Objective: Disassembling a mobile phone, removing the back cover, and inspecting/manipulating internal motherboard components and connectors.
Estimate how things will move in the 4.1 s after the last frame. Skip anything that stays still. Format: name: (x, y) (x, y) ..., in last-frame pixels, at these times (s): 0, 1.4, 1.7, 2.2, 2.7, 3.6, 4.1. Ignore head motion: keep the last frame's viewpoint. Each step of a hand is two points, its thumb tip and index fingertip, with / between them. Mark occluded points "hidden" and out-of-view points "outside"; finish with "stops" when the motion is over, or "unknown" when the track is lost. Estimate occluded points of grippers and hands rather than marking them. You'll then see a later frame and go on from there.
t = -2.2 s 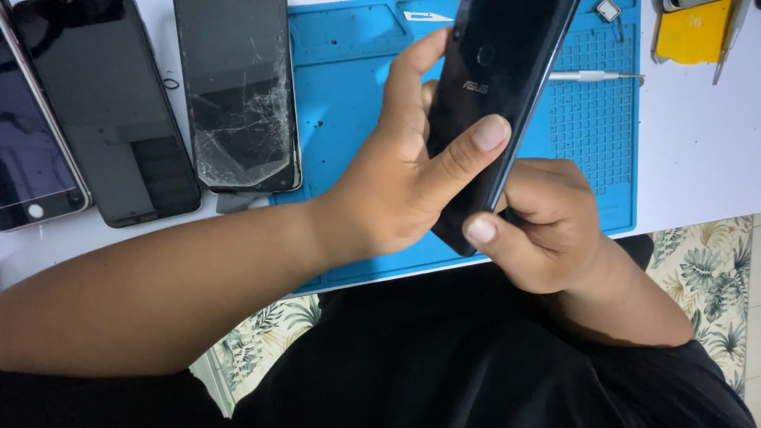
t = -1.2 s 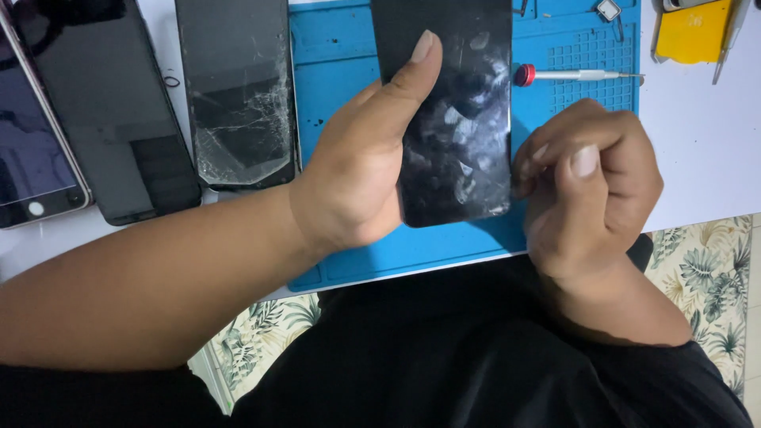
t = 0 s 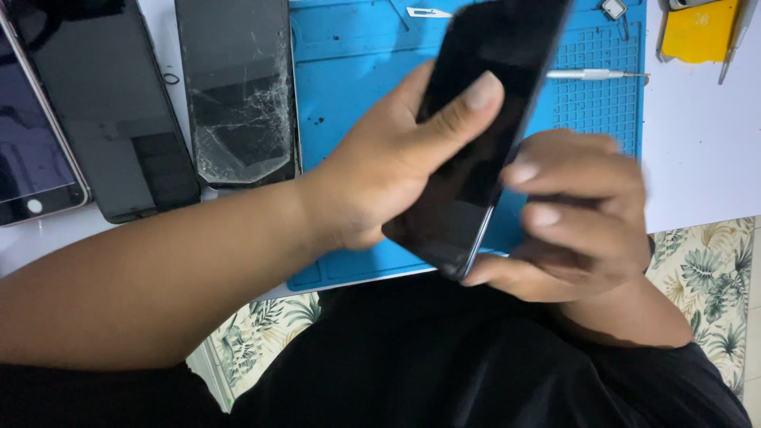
black ASUS smartphone: (478, 133) (494, 182) (492, 133) (483, 123) (475, 122) (488, 89) (176, 115)
left hand: (487, 90)/(504, 96) (518, 157)/(525, 126) (478, 121)/(453, 37) (479, 114)/(449, 36) (475, 113)/(437, 31) (406, 88)/(442, 27) (475, 207)/(498, 203)
right hand: (466, 267)/(529, 208) (567, 155)/(565, 71) (541, 146)/(483, 56) (536, 140)/(478, 77) (527, 143)/(470, 74) (524, 109)/(499, 51) (200, 149)/(134, 21)

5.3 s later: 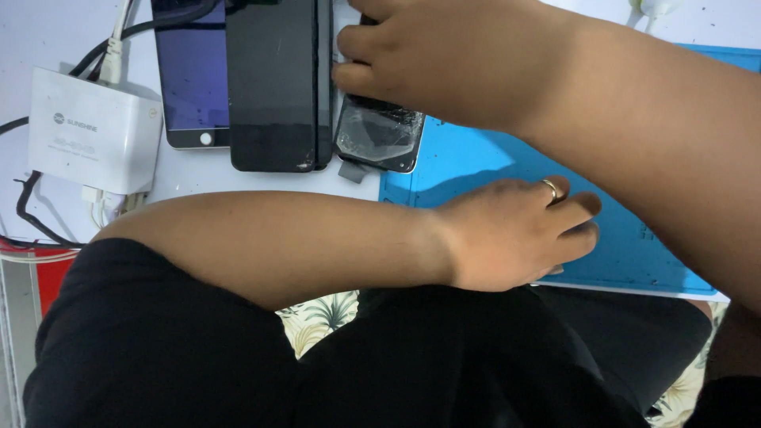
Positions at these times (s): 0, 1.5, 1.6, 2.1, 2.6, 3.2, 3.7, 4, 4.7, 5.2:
cracked screen assembly with battery: (383, 113) (366, 66) (389, 58) (597, 85) (592, 163) (687, 151) (681, 192) (645, 185) (660, 182) (660, 182)
silver-edged phone back housing: (386, 166) (386, 166) (386, 166) (386, 166) (386, 166) (386, 166) (433, 67) (411, 71) (550, 176) (664, 185)
silver screwdriver with red cap: (716, 127) (716, 127) (716, 127) (716, 127) (716, 127) outside outside stops
left hand: (558, 259)/(581, 230) (558, 268)/(586, 231) (556, 267)/(586, 231) (557, 318)/(542, 319) (568, 311)/(547, 320) (594, 291)/(608, 298) (477, 110)/outside (435, 94)/(399, 14) (546, 188)/(522, 99) (590, 189)/(591, 101)
right hand: (431, 48)/(383, 67) (406, 84)/(314, 49) (405, 96)/(319, 57) (615, 91)/(557, 63) (595, 184)/(587, 127) (690, 176)/(722, 82) (701, 203)/(694, 125) (692, 189)/(690, 137) outside/(724, 190) outside

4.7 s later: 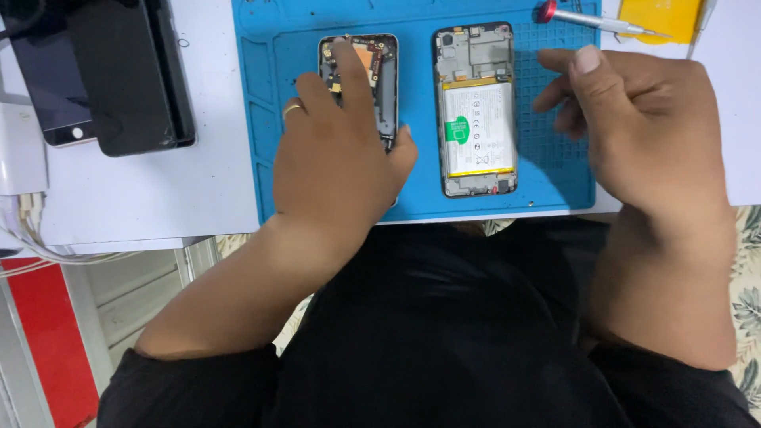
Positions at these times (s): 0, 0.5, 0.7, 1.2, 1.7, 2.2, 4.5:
silver-edged phone back housing: (369, 113) (361, 126) stops
left hand: (406, 131)/(337, 44) (434, 123)/(375, 31) (499, 147)/(479, 87) (603, 182)/(608, 211) (570, 89)/(537, 105) (593, 154)/(568, 176) (369, 102)/(329, 78)
right hand: (572, 58)/(546, 99) (570, 104)/(560, 36) (690, 127)/(566, 90) outside/(566, 211) (718, 175)/(521, 177) (687, 184)/(521, 223) (577, 49)/outside

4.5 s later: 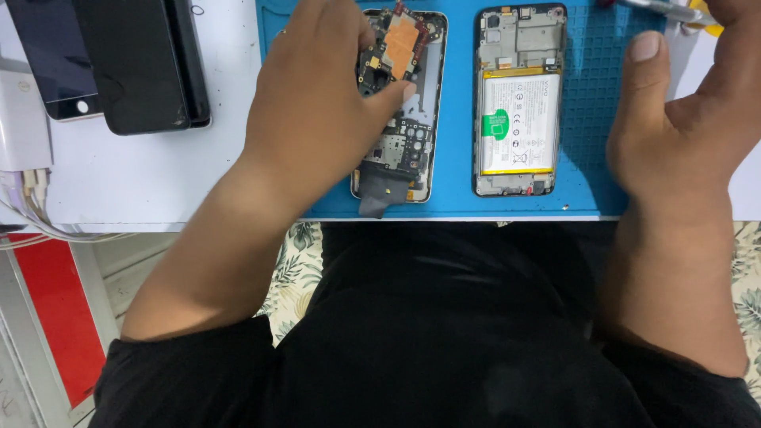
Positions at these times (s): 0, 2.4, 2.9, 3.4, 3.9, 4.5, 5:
motherboard with copper shield: (398, 45) outside outside (458, 32) (442, 33) (447, 23) (451, 24)
small camera module: hidden (386, 41) outside outside (461, 10) (469, 7) outside
left hand: (403, 87)/(362, 58) outside outside (422, 29)/outside (416, 27)/outside (408, 25)/outside (400, 10)/outside
right hand: (652, 41)/outside (397, 28)/(402, 23) outside (479, 1)/outside (463, 46)/(477, 5) (461, 39)/outside (466, 25)/outside

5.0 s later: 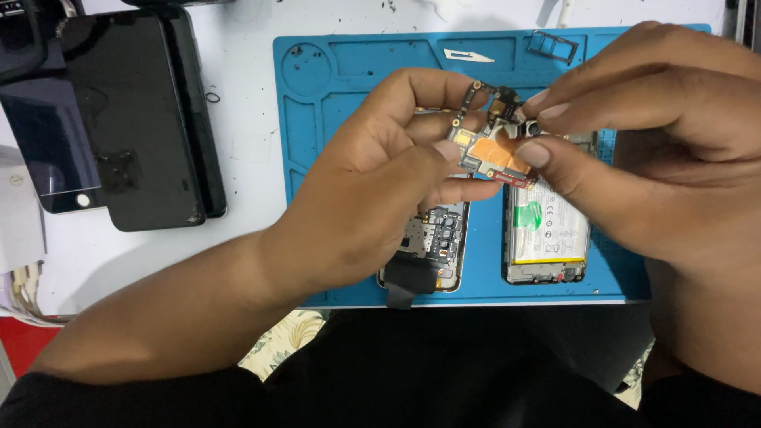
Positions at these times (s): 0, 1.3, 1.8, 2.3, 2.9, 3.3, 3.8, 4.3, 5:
motherboard with copper shield: (496, 145) (503, 150) (476, 165) (467, 152) (453, 153) (452, 156) (453, 156) (460, 148) (457, 145)
small camera module: (528, 127) (534, 107) (525, 136) (492, 151) (489, 164) (486, 159) stops
left hand: (454, 150)/(487, 103) (465, 153)/(485, 104) (457, 155)/(483, 52) (468, 148)/(481, 108) (471, 167)/(474, 116) (460, 165)/(466, 116) (460, 165)/(475, 125) (465, 160)/(491, 114) (458, 157)/(483, 113)
right hand: (515, 152)/(547, 123) (531, 126)/(555, 105) (531, 157)/(548, 138) (506, 171)/(500, 165) (504, 173)/(503, 145) (488, 167)/(511, 122) (487, 168)/(506, 118) (491, 154)/(520, 78) (494, 154)/(517, 78)

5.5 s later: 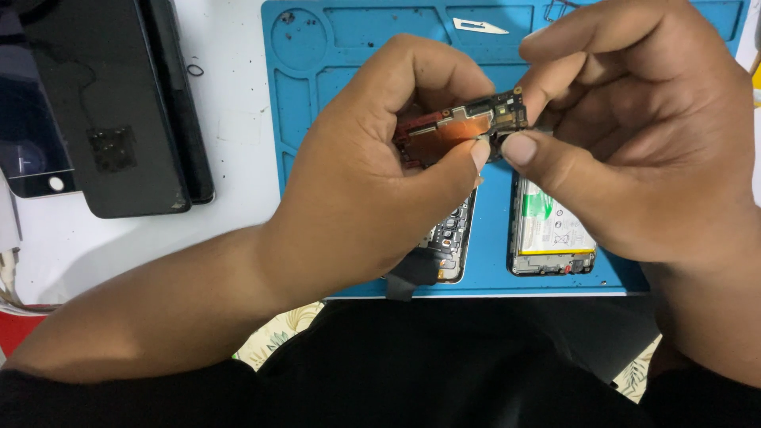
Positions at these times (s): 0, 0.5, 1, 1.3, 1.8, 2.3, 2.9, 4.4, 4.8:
right hand: (499, 139)/(541, 55) (500, 144)/(539, 56) (498, 146)/(533, 53) (497, 149)/(529, 54) (499, 144)/(532, 56) (498, 144)/(530, 56) (498, 149)/(525, 57) (498, 143)/(536, 54) (495, 143)/(535, 52)

